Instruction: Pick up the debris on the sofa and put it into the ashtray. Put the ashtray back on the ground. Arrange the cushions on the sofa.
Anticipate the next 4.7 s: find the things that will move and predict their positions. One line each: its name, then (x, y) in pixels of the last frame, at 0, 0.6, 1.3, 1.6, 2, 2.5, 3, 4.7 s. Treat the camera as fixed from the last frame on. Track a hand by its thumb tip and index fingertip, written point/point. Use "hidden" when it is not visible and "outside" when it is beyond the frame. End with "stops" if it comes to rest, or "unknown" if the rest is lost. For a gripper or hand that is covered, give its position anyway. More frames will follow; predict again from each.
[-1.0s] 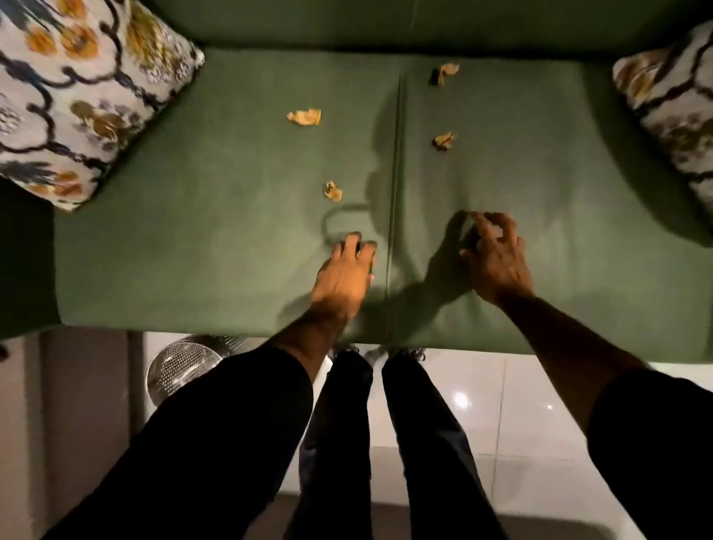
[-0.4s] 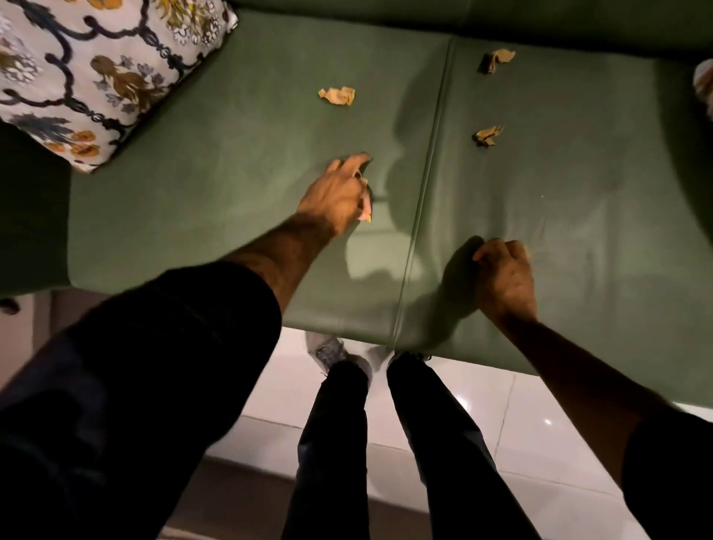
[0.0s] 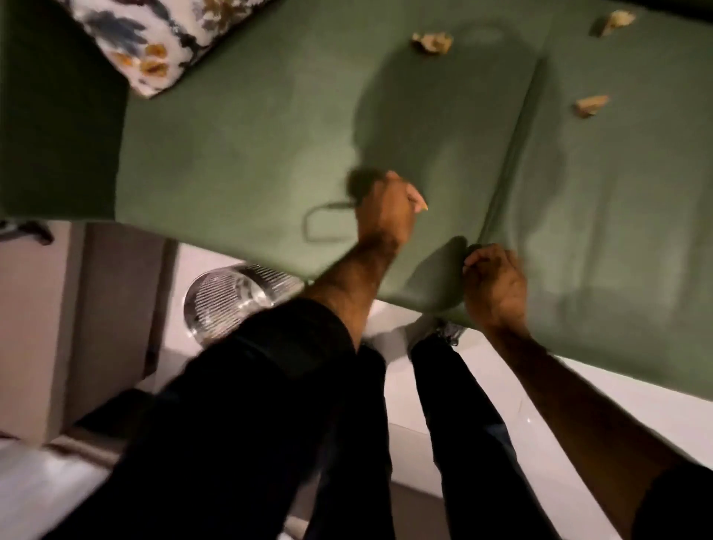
wide crumpled tan paper scrap: (433, 42) (433, 42) (433, 42) (433, 42) (444, 80) hidden hidden hidden
white floral cushion: (156, 28) (156, 28) (156, 28) (156, 28) (156, 28) (156, 28) hidden outside
left hand: (413, 209)/(418, 208) (198, 322)/(199, 315) (322, 234)/(342, 236) (437, 54)/(446, 4) (427, 90)/(445, 75) (379, 233)/(391, 216) (197, 330)/(201, 323) outside
right hand: (479, 271)/(466, 266) (211, 327)/(221, 319) (432, 209)/(449, 172) (567, 98)/(585, 58) (618, 43)/(613, 4) (491, 139)/(484, 139) (225, 315)/(224, 310) outside

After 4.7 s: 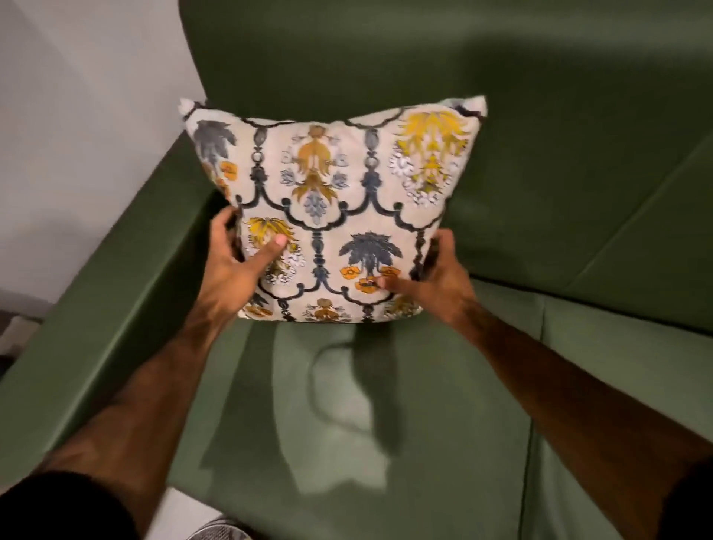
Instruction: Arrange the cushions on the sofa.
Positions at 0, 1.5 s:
white floral cushion: (329, 214) (415, 248)

